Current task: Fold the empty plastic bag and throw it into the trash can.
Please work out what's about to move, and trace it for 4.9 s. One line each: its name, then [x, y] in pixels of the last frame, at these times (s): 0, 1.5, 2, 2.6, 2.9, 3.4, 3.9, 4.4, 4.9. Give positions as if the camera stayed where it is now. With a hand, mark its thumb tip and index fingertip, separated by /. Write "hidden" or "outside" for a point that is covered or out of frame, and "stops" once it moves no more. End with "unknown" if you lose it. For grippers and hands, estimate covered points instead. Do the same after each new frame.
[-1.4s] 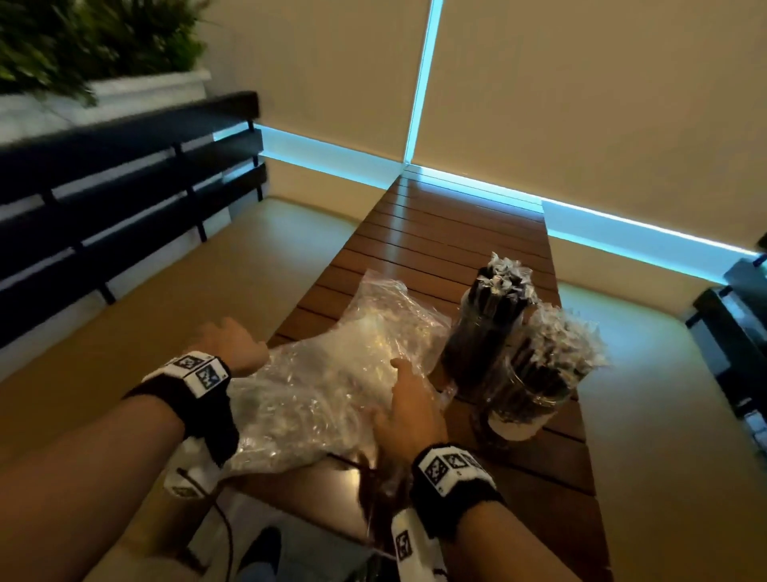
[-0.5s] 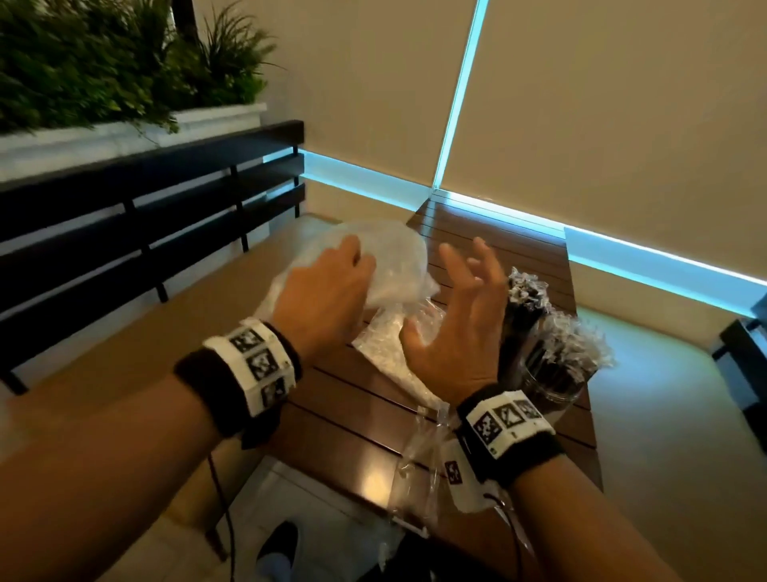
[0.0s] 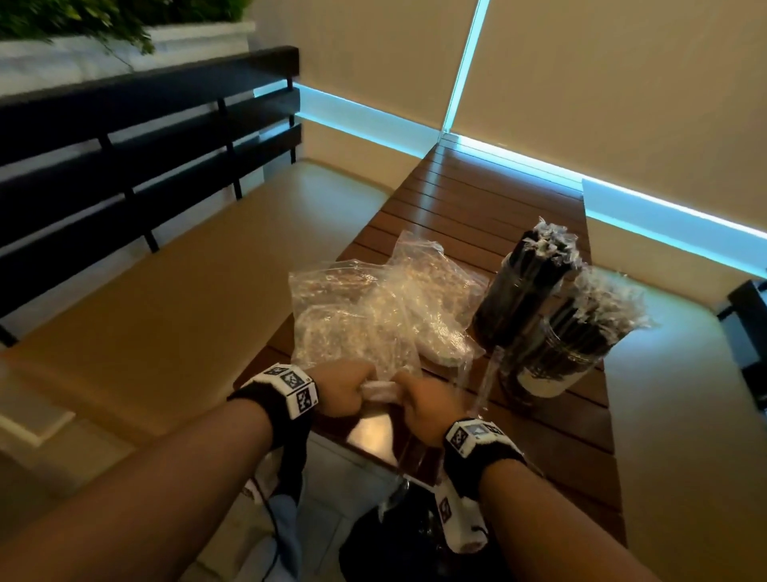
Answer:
clear plastic zip bag: [351, 326] [321, 336] [332, 351] [328, 339] [358, 270] [458, 289] [444, 314] [419, 351] [417, 366]
clear zip bag with pink seal: [437, 294] [437, 294] [437, 294] [437, 294] [437, 294] [437, 294] [426, 253] [390, 279] [386, 301]
left hand: [364, 401]/[373, 394] [340, 402]/[330, 383] [322, 346]/[323, 339] [311, 326]/[317, 322] [341, 244]/[372, 256] [391, 277]/[375, 288] [407, 294]/[398, 293] [377, 321]/[386, 300] [352, 301]/[335, 318]
right hand: [401, 399]/[393, 394] [358, 365]/[366, 354] [346, 349]/[347, 346] [339, 327]/[348, 342] [359, 236]/[384, 230] [439, 283]/[463, 274] [429, 310]/[439, 305] [411, 364]/[405, 324] [407, 378]/[407, 351]

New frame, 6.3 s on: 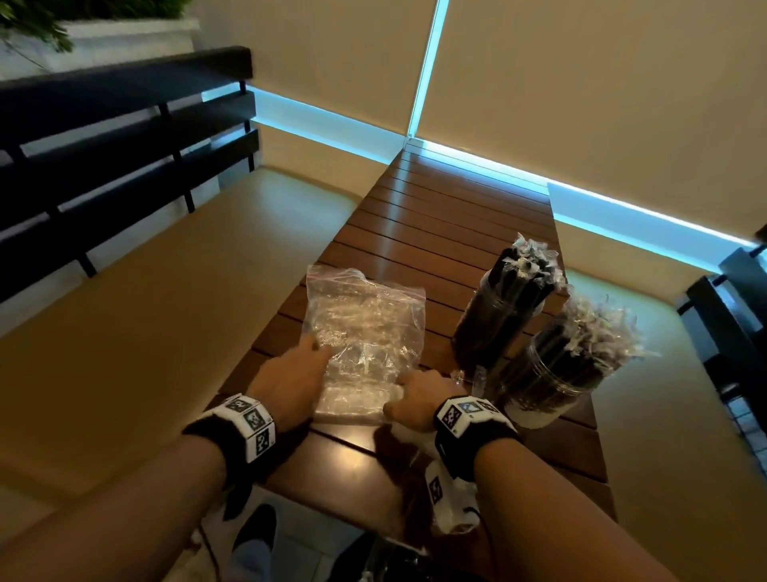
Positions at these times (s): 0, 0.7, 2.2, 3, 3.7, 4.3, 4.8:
clear plastic zip bag: [410, 437] [389, 426] [384, 431] [477, 437] [500, 472] [403, 403] [429, 430]
clear zip bag with pink seal: [363, 344] [355, 347] [332, 357] [437, 407] [566, 482] [424, 395] [432, 424]
thin transparent plastic wrapper: [437, 462] [437, 462] [437, 462] [437, 462] [437, 462] [423, 439] [429, 482]
left hand: [328, 381]/[331, 359] [310, 372]/[315, 358] [314, 362]/[324, 353] [401, 345]/[412, 328] [500, 475]/[497, 410] [402, 402]/[381, 353] [414, 430]/[418, 389]
right hand: [383, 408]/[392, 383] [371, 412]/[369, 388] [352, 411]/[356, 385] [453, 389]/[483, 381] [573, 382]/[503, 397] [431, 474]/[426, 424] [429, 444]/[435, 463]

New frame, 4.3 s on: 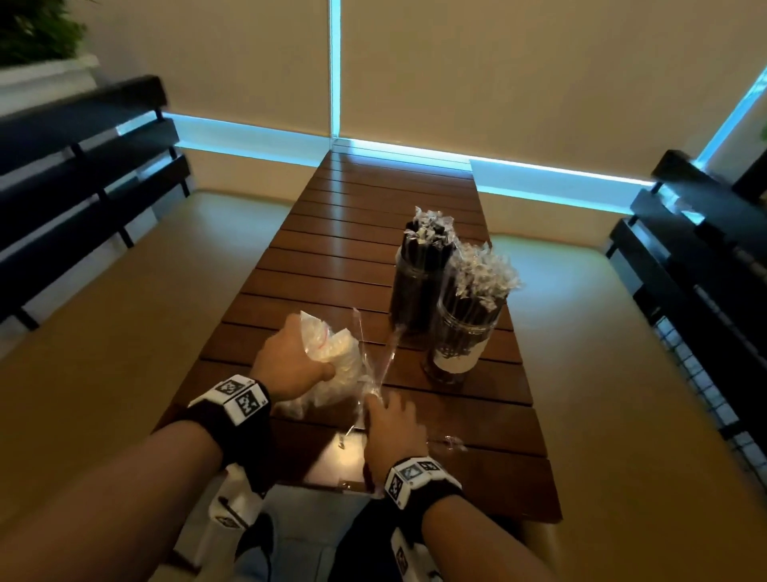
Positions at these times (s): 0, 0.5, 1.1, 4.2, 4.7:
clear plastic zip bag: [336, 372] [365, 391] [367, 352] hidden hidden
clear zip bag with pink seal: [319, 348] [335, 380] [338, 340] hidden hidden
thin transparent plastic wrapper: [366, 402] [374, 438] [353, 390] hidden hidden
left hand: [335, 372]/[309, 334] [349, 393]/[352, 359] [348, 358]/[337, 323] unknown
right hand: [375, 430]/[367, 389] [371, 405]/[375, 419] [381, 345]/[366, 335] unknown

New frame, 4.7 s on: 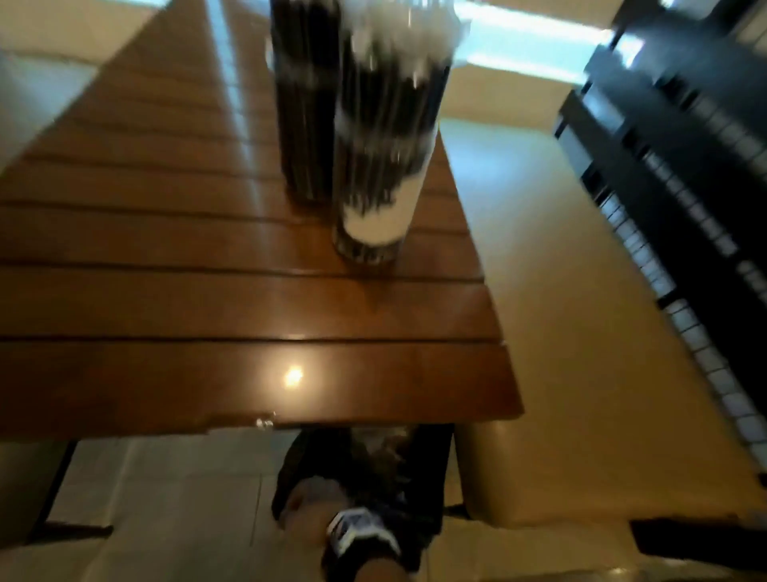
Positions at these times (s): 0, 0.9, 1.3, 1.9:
clear jar of black straws: [306, 102] [306, 102] [306, 85] [233, 46]
white-labelled jar of wrapped straws: [386, 132] [386, 132] [381, 110] [328, 40]

